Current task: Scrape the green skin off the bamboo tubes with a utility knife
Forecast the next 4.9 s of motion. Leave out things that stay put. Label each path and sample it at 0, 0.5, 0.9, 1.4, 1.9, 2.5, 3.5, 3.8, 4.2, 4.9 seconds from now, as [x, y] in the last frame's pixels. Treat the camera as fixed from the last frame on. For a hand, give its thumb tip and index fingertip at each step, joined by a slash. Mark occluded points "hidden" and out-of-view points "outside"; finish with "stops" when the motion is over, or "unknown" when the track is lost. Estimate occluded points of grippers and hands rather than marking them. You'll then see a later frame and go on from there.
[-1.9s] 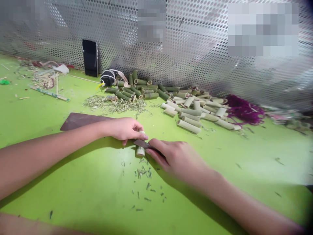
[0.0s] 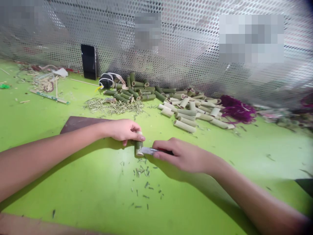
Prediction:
utility knife with dark handle: [156, 151] [150, 146] [157, 150] [149, 145] [151, 146] [149, 145] [149, 145] [156, 161] [149, 145] [155, 151]
right hand: [151, 152]/[155, 160] [148, 148]/[150, 155] [152, 150]/[154, 157] [145, 147]/[148, 154] [148, 146]/[148, 151] [146, 147]/[146, 152] [146, 147]/[147, 151] [150, 158]/[155, 167] [147, 147]/[145, 148] [152, 152]/[152, 158]

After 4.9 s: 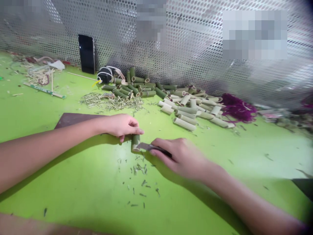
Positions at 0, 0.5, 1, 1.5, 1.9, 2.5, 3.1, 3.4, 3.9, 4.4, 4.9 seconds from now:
utility knife with dark handle: [154, 149] [147, 141] [155, 146] [149, 141] [152, 140] [151, 148] [147, 143] [147, 143] [147, 143] [153, 141] [146, 140]
right hand: [150, 149]/[150, 156] [145, 143]/[144, 148] [149, 146]/[152, 154] [144, 143]/[146, 148] [149, 143]/[149, 147] [145, 151]/[152, 160] [143, 144]/[143, 147] [144, 144]/[145, 147] [142, 144]/[146, 152] [148, 143]/[149, 148] [144, 141]/[145, 146]

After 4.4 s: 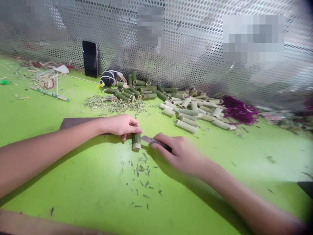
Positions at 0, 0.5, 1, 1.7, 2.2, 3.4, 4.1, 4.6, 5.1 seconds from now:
utility knife with dark handle: [156, 143] [149, 142] [155, 144] [155, 149] [150, 144] [150, 142] [150, 143] [153, 148] [150, 142]
right hand: [151, 145]/[152, 150] [147, 143]/[147, 148] [152, 146]/[151, 151] [149, 150]/[153, 159] [148, 144]/[147, 148] [148, 143]/[148, 148] [148, 143]/[149, 148] [147, 150]/[151, 158] [149, 143]/[149, 147]

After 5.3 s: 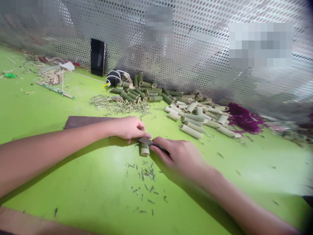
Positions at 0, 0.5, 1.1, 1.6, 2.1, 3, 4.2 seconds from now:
utility knife with dark handle: [154, 145] [159, 153] [154, 147] [155, 145] [156, 148] [154, 146] [161, 152]
right hand: [152, 146]/[153, 150] [155, 152]/[155, 159] [151, 148]/[151, 153] [152, 146]/[152, 150] [152, 150]/[156, 158] [152, 147]/[152, 153] [156, 152]/[157, 158]

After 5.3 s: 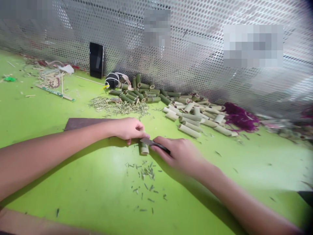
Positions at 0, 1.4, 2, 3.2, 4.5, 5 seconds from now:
utility knife with dark handle: [156, 145] [162, 150] [152, 143] [154, 145] stops
right hand: [152, 146]/[153, 150] [156, 151]/[158, 157] [151, 145]/[153, 151] [152, 146]/[151, 151] [152, 149]/[152, 154] [153, 147]/[153, 151]

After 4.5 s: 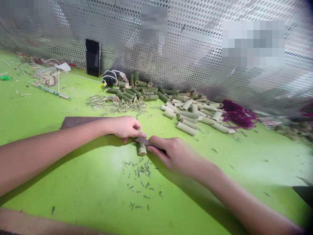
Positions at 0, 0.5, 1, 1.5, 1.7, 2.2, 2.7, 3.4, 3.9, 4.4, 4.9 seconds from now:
utility knife with dark handle: [151, 145] [152, 145] [151, 142] [153, 145] [158, 150] [152, 145] [158, 149] [157, 155] [150, 146] [156, 147] [150, 149]
right hand: [149, 146]/[149, 152] [150, 145]/[150, 148] [150, 144]/[151, 149] [149, 147]/[150, 154] [154, 150]/[155, 156] [148, 147]/[149, 153] [153, 150]/[154, 157] [152, 159]/[157, 167] [147, 148]/[146, 152] [153, 148]/[153, 153] [147, 150]/[148, 156]

